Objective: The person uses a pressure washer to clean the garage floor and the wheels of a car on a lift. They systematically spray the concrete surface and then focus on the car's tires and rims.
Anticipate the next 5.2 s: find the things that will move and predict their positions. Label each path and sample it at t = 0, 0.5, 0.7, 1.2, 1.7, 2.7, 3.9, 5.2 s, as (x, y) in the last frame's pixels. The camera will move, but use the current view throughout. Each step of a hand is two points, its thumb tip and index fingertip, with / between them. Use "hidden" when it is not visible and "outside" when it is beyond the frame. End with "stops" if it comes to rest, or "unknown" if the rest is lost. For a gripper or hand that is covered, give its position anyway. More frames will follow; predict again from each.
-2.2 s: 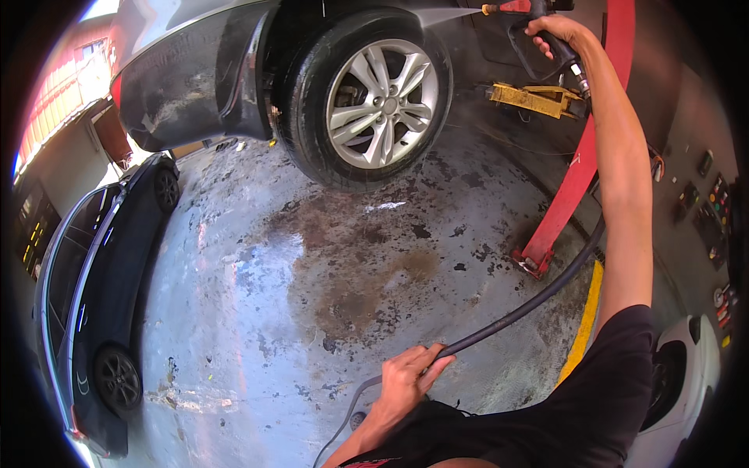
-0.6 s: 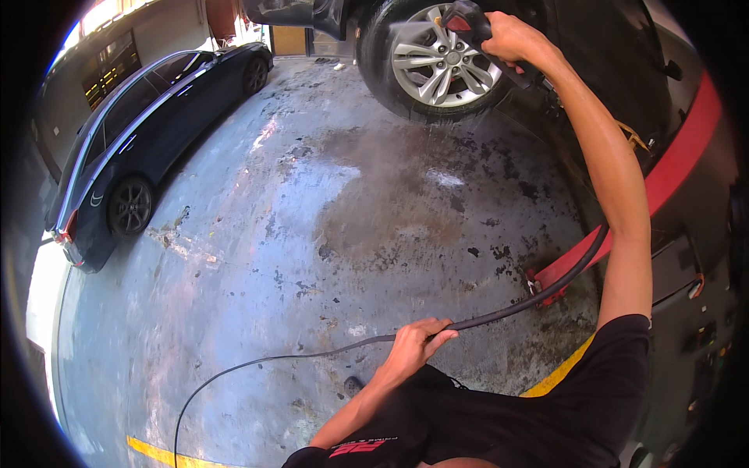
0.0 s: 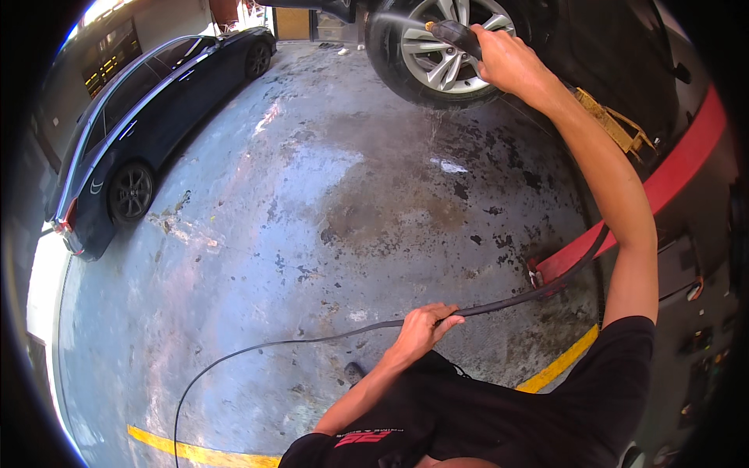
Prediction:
black and red pressure washer spray gun: (468, 41) (471, 59) (487, 60) (511, 66) (549, 57) (417, 23) outside (473, 23)
long black pressure hose: (456, 314) (439, 321) (429, 323) (422, 334) (410, 335) (415, 321) (432, 255) (415, 272)
left hand: (462, 320)/(456, 309) (440, 330)/(435, 317) (431, 330)/(427, 317) (425, 342)/(421, 328) (411, 341)/(409, 330) (417, 327)/(413, 315) (435, 260)/(426, 254) (415, 276)/(409, 272)
right hand: (485, 59)/(473, 25) (485, 69)/(480, 61) (495, 67)/(501, 72) (520, 78)/(527, 86) (553, 69)/(555, 77) (437, 39)/(426, 8) outside (465, 30)/(466, 31)

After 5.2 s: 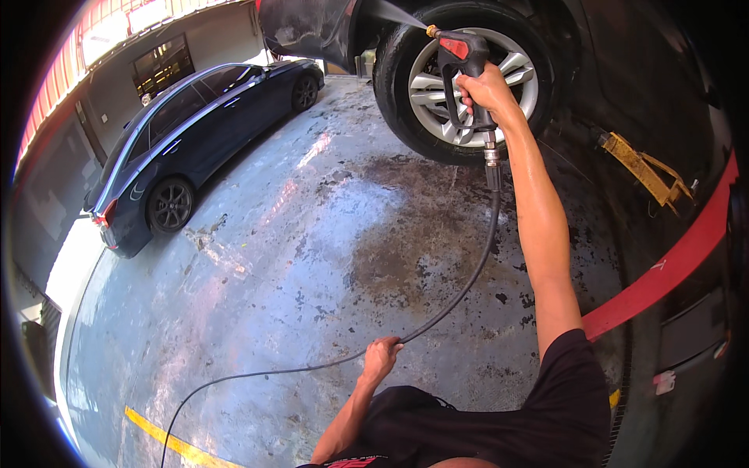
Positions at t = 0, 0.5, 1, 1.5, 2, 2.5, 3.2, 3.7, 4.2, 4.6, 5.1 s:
black and red pressure washer spray gun: (467, 70) (428, 108) (427, 117) (449, 89) (454, 85) (444, 78) (389, 120) (364, 104) (349, 71) (402, 23) (489, 2)
long black pressure hose: (404, 340) (404, 326) (405, 333) (417, 336) (414, 340) (436, 324) (384, 335) (346, 330) (341, 305) (363, 271) (381, 232)
left hand: (402, 345)/(398, 339) (403, 326)/(399, 319) (405, 341)/(403, 332) (429, 359)/(429, 345) (426, 364)/(427, 353) (447, 350)/(448, 334) (410, 222)/(377, 192) (368, 179)/(359, 155) (346, 111)/(363, 116) (395, 49)/(407, 61) (479, 18)/(478, 31)
right hand: (457, 80)/(460, 81) (423, 120)/(421, 108) (424, 131)/(424, 123) (444, 100)/(452, 105) (448, 98)/(455, 102) (428, 89)/(442, 77) (363, 130)/(398, 111) (332, 126)/(376, 102) (409, 247)/(444, 220) (415, 433)/(426, 439) (430, 421)/(431, 418)

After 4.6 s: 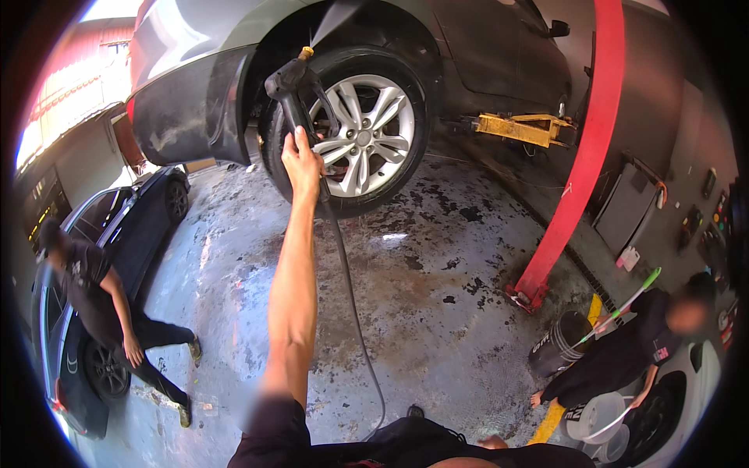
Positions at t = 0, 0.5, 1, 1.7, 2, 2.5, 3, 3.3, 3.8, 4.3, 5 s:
black and red pressure washer spray gun: (298, 96) (371, 49) (386, 42) (405, 63) (411, 72) (402, 42) (396, 37) (383, 30) (397, 34) (383, 29) (374, 34)
long black pressure hose: (365, 351) (354, 308) (358, 313) (348, 329) (353, 329) (356, 322) (352, 318) (345, 316) (339, 314) (337, 308) (340, 301)
left hand: (299, 127)/(311, 135) (366, 68)/(362, 81) (383, 50)/(375, 67) (403, 67)/(382, 82) (412, 75)/(390, 91) (402, 50)/(384, 61) (403, 34)/(381, 51) (390, 24)/(366, 41) (400, 33)/(376, 49) (387, 26)/(363, 36) (377, 24)/(357, 28)
right hand: (475, 440)/(485, 438) (477, 424)/(476, 422) (470, 445)/(467, 441) (466, 430)/(466, 430) (464, 442)/(463, 440) (465, 437)/(463, 434) (466, 436)/(464, 436) (462, 438)/(461, 438) (464, 433)/(462, 432) (466, 428)/(465, 424) (483, 412)/(481, 412)

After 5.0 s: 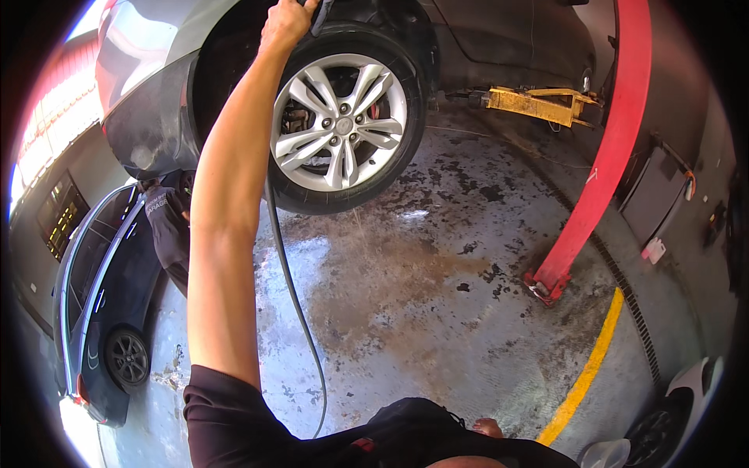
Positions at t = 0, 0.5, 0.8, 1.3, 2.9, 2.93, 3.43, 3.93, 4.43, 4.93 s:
black and red pressure washer spray gun: (316, 9) (307, 15) (315, 21) (345, 35) (433, 112) (434, 113) (461, 151) (486, 94) (503, 129) (501, 160)
long black pressure hose: (302, 322) (303, 333) (300, 350) (318, 365) (440, 353) (443, 353) (459, 371) (494, 287) (446, 361) (444, 355)
left hand: outside/(295, 7) (303, 12)/(286, 24) (311, 21)/(296, 34) (344, 37)/(322, 52) (440, 128)/(418, 136) (440, 131)/(417, 139) (471, 196)/(449, 189) (501, 292)/(487, 275) (454, 350)/(448, 362) (449, 350)/(442, 358)
right hand: (477, 421)/(476, 419) (459, 446)/(460, 447) (451, 463)/(454, 462) (522, 450)/(516, 443) (501, 287)/(499, 275) (499, 278)/(498, 265) (445, 162)/(462, 150) (475, 95)/(475, 101) (494, 128)/(494, 131) (498, 172)/(505, 160)

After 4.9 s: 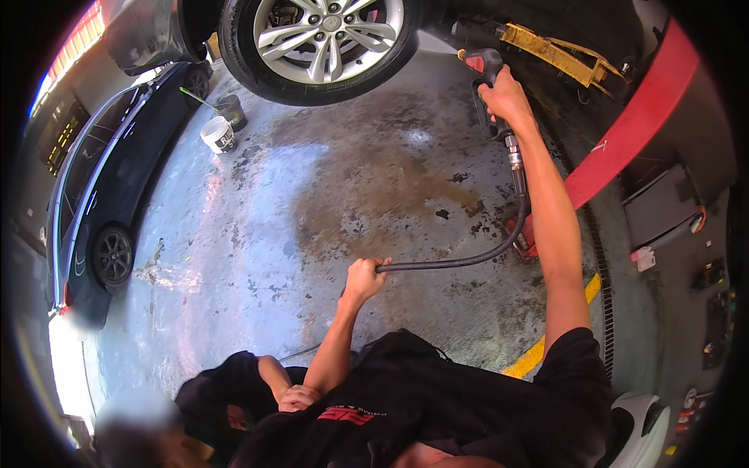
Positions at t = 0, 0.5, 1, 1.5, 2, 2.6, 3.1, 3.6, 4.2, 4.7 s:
black and red pressure washer spray gun: (488, 80) (456, 60) (365, 92) (252, 106) (218, 32) (195, 112) outside outside (503, 120) (428, 140)
long black pressure hose: (386, 268) (381, 271) (345, 287) (326, 299) (333, 281) (342, 280) (309, 282) (317, 274) (310, 266) (286, 324)
left hand: (392, 264)/(384, 270) (387, 262)/(379, 272) (351, 275)/(343, 287) (328, 289)/(323, 301) (335, 274)/(333, 284) (345, 272)/(343, 282) (326, 282)/(324, 280) (337, 270)/(322, 268) (329, 265)/(309, 259) (294, 322)/(280, 321)
right hand: (480, 89)/(494, 82) (451, 62)/(463, 54) (363, 96)/(378, 87) (266, 120)/(268, 92) (228, 40)/(228, 13) (220, 113)/(202, 93) outside outside (495, 117)/(495, 122) (422, 145)/(421, 143)

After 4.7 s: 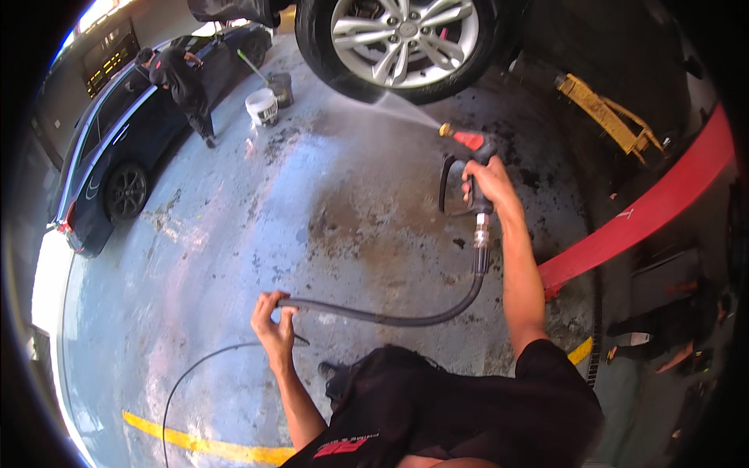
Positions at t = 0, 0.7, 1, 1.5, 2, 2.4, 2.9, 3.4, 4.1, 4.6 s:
black and red pressure washer spray gun: (474, 164) outside outside outside outside outside outside outside outside outside
long black pressure hose: (290, 303) (264, 294) (250, 275) (264, 223) (267, 198) (264, 210) (251, 211) (239, 205) (237, 181) (253, 172)
left hand: (300, 303)/(285, 298) (274, 298)/(266, 288) (257, 281)/(252, 266) (266, 224)/(265, 213) (272, 200)/(271, 191) (266, 212)/(269, 201) (250, 215)/(257, 203) (237, 208)/(241, 203) (237, 176)/(242, 173) (256, 165)/(260, 164)
right hand: (468, 168)/(466, 165) outside outside outside outside outside outside outside outside outside

